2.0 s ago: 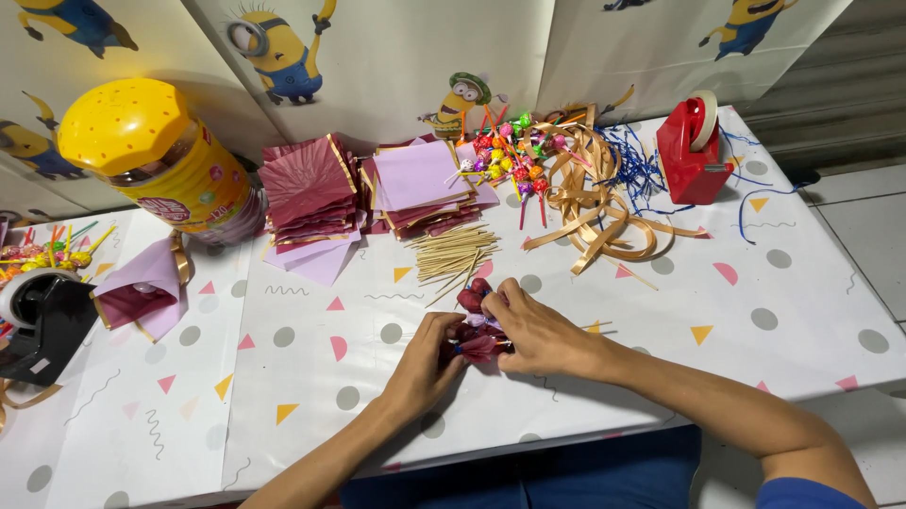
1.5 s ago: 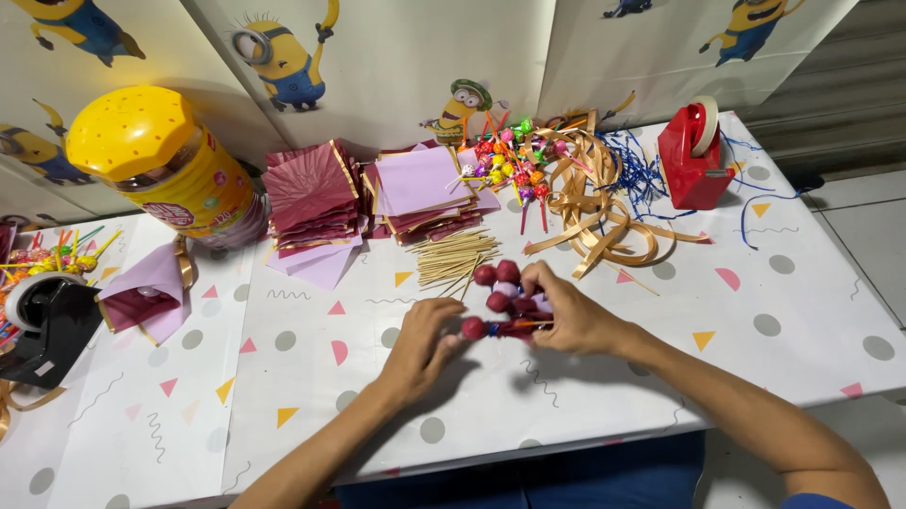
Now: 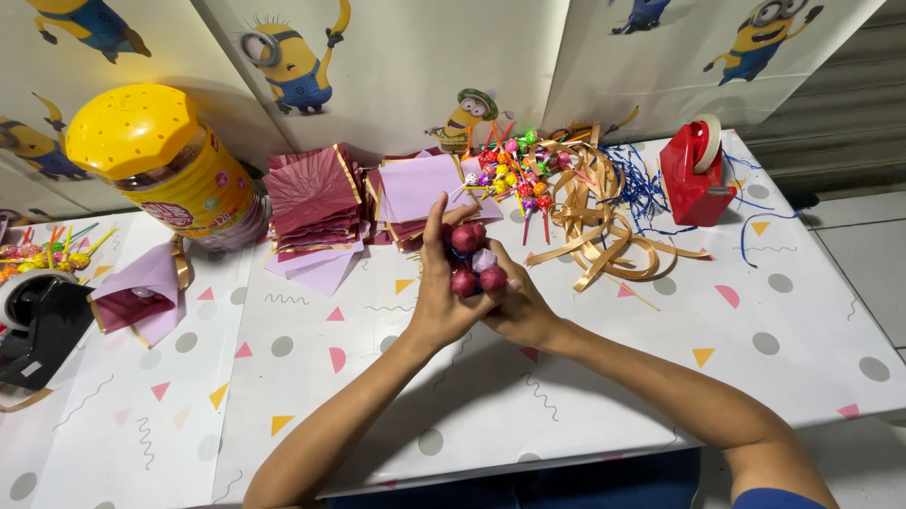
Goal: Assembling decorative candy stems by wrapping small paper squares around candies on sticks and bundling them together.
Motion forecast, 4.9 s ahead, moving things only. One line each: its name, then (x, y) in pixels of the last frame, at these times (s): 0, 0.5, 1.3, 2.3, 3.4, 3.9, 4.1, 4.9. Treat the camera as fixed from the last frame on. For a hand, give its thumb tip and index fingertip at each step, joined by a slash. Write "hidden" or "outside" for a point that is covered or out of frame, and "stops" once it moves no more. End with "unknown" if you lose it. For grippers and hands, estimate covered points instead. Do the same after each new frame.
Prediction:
bunch of paper-wrapped candy stems: (476, 263) (423, 241) (409, 246) (439, 244) (464, 250) (488, 312) (491, 311) (502, 319)
left hand: (514, 282)/(444, 196) (449, 223)/(412, 183) (388, 205)/(381, 194) (454, 233)/(438, 212) (482, 258)/(449, 186) (500, 346)/(491, 242) (492, 364)/(505, 270) (517, 391)/(512, 277)
right hand: (464, 305)/(469, 244) (463, 307)/(456, 262) (495, 291)/(510, 299) (487, 284)/(482, 291) (470, 306)/(470, 325) (462, 332)/(468, 327) (460, 329)/(467, 328) (479, 344)/(484, 342)

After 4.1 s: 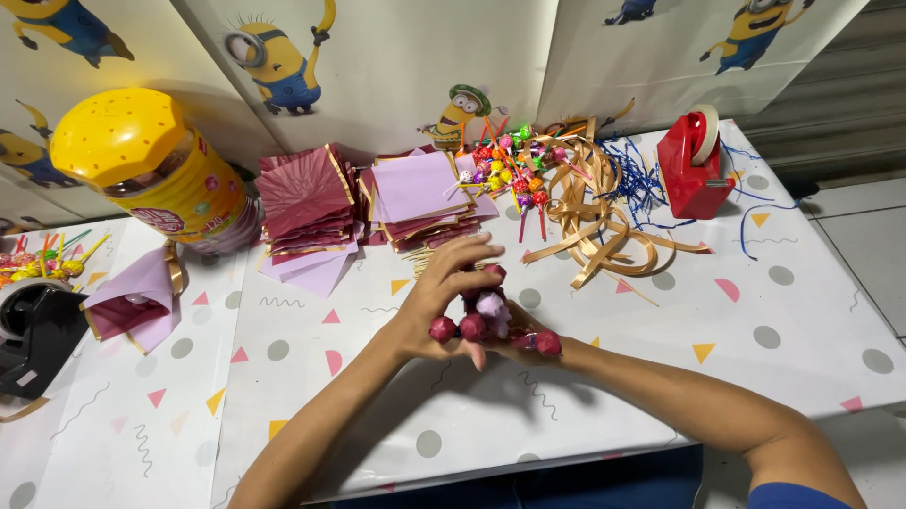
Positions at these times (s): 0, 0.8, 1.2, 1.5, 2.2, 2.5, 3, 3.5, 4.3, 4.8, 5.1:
bunch of paper-wrapped candy stems: (488, 317) (501, 323) (496, 312) (498, 309) (482, 317) (491, 322) (494, 319) (503, 310) (505, 294) (502, 297) (491, 293)
left hand: (490, 372)/(501, 275) (516, 400)/(508, 282) (496, 365)/(496, 301) (498, 343)/(505, 292) (464, 276)/(477, 242) (485, 288)/(503, 270) (490, 286)/(503, 285) (444, 242)/(465, 213) (497, 361)/(521, 245) (528, 325)/(518, 297) (512, 317)/(526, 292)
right hand: (458, 334)/(465, 333) (479, 347)/(483, 344) (478, 347)/(480, 346) (481, 340)/(484, 341) (483, 337)/(458, 321) (468, 349)/(457, 313) (473, 344)/(470, 299) (525, 334)/(522, 298) (521, 370)/(516, 341) (517, 375)/(511, 351) (518, 373)/(512, 351)

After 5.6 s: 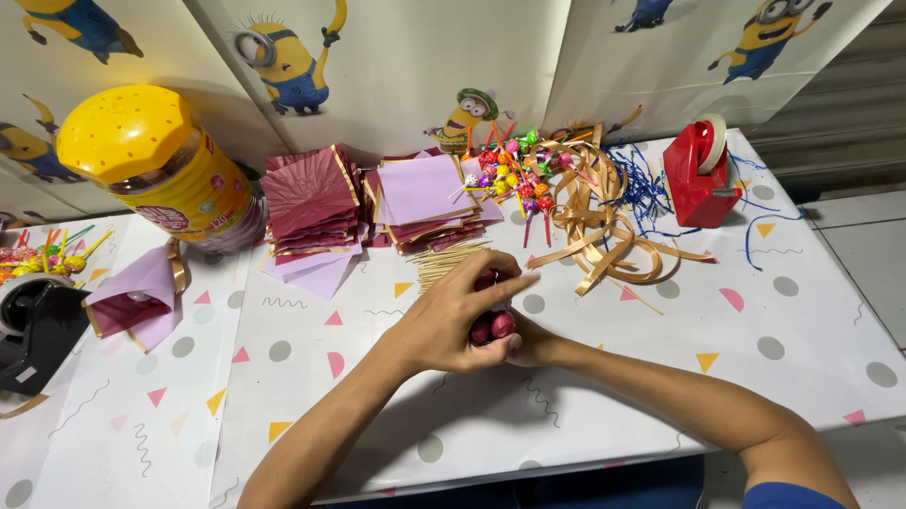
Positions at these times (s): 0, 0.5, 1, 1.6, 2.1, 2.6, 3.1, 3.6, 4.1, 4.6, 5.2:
bunch of paper-wrapped candy stems: (493, 308) (498, 313) (513, 309) (500, 322) (501, 331) (470, 282) (457, 271) (457, 273) (458, 278) (469, 290) (517, 332)
left hand: (517, 337)/(531, 274) (528, 337)/(542, 280) (510, 367)/(521, 300) (522, 361)/(514, 305) (531, 357)/(548, 319) (485, 266)/(489, 238) (459, 240)/(459, 217) (462, 242)/(465, 222) (467, 248)/(470, 228) (491, 285)/(490, 270) (541, 377)/(501, 276)
right hand: (526, 386)/(521, 367) (527, 385)/(521, 370) (526, 385)/(522, 373) (509, 378)/(506, 371) (471, 344)/(471, 341) (458, 343)/(476, 341) (485, 292)/(455, 315) (491, 292)/(454, 315) (475, 329)/(457, 331) (478, 326)/(463, 327) (481, 342)/(469, 322)

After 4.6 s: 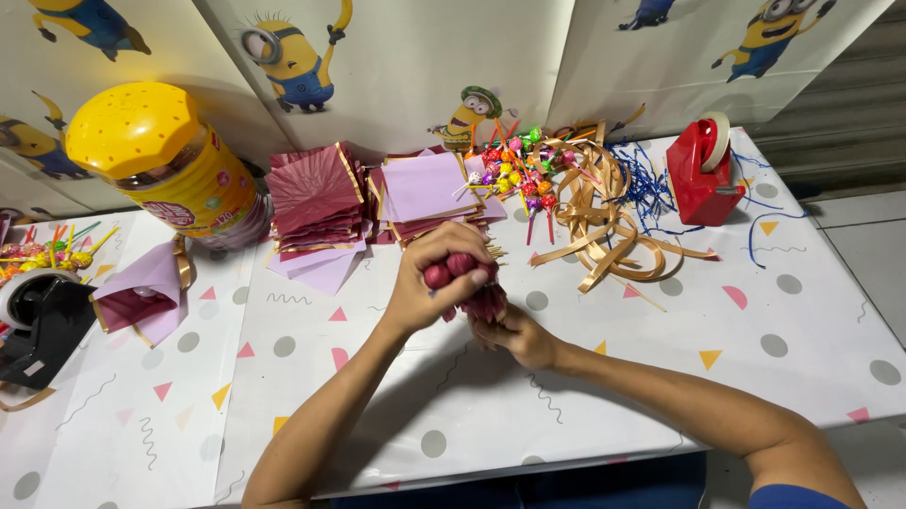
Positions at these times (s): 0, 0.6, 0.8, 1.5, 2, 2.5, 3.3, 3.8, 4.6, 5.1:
bunch of paper-wrapped candy stems: (467, 283) (514, 324) (511, 323) (487, 314) (466, 281) (464, 283) (466, 288) (464, 287) (472, 278) (474, 275)
single maroon-wrapped candy stem: hidden hidden hidden hidden hidden (557, 230) (514, 284) hidden hidden hidden
left hand: (488, 276)/(487, 262) (537, 366)/(497, 266) (547, 369)/(489, 255) (518, 327)/(505, 299) (477, 255)/(466, 239) (482, 265)/(472, 245) (510, 296)/(483, 257) (506, 297)/(479, 260) (501, 284)/(486, 243) (495, 272)/(485, 240)
right hand: (476, 319)/(462, 321) (480, 335)/(468, 316) (491, 336)/(479, 310) (481, 364)/(465, 305) (503, 263)/(486, 230) (537, 207)/(519, 180) (506, 273)/(501, 262) (481, 305)/(486, 284) (502, 259)/(494, 249) (506, 253)/(491, 248)

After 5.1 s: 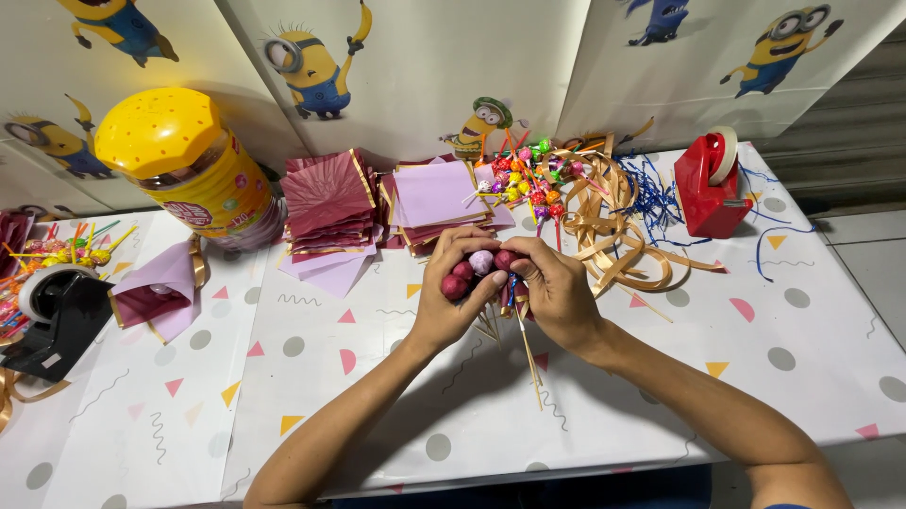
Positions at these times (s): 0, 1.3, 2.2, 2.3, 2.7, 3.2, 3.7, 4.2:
left hand: (504, 274)/(495, 243) (517, 289)/(490, 247) (501, 276)/(488, 239) (501, 276)/(489, 239) (509, 284)/(494, 242) (503, 277)/(492, 237) stops
right hand: (516, 256)/(501, 251) (476, 308)/(496, 283) (511, 262)/(497, 248) (508, 259)/(496, 246) (508, 262)/(498, 249) (514, 258)/(505, 244) (501, 259)/(505, 239) (506, 280)/(494, 256)

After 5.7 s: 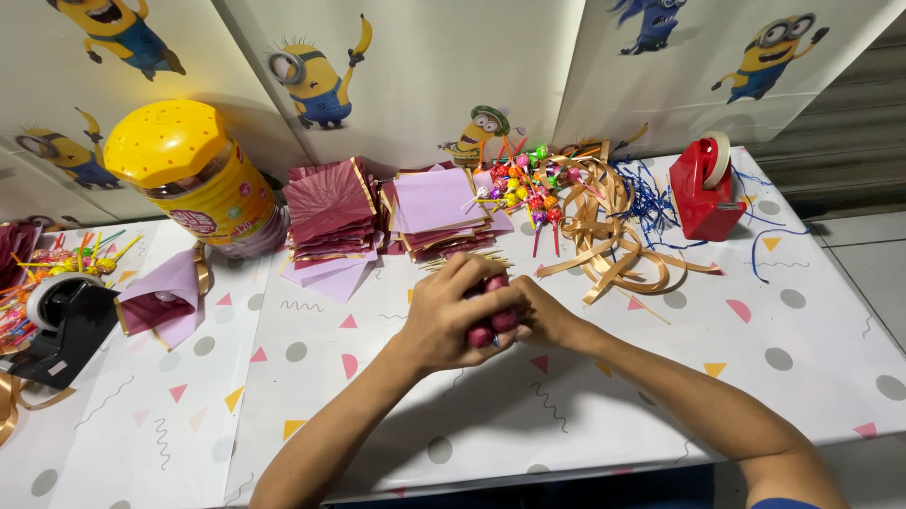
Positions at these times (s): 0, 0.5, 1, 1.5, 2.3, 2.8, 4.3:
bunch of paper-wrapped candy stems: (494, 311) (496, 311) (512, 308) (495, 301) (468, 291) (472, 288) (474, 301)
left hand: (523, 338)/(524, 294) (460, 296)/(503, 278) (534, 332)/(504, 278) (532, 320)/(522, 291) (457, 249)/(477, 263) stops
right hand: (480, 326)/(479, 316) (500, 323)/(511, 317) (494, 326)/(493, 298) (489, 314)/(489, 310) (471, 334)/(465, 280) (500, 341)/(493, 307) (460, 341)/(461, 296)

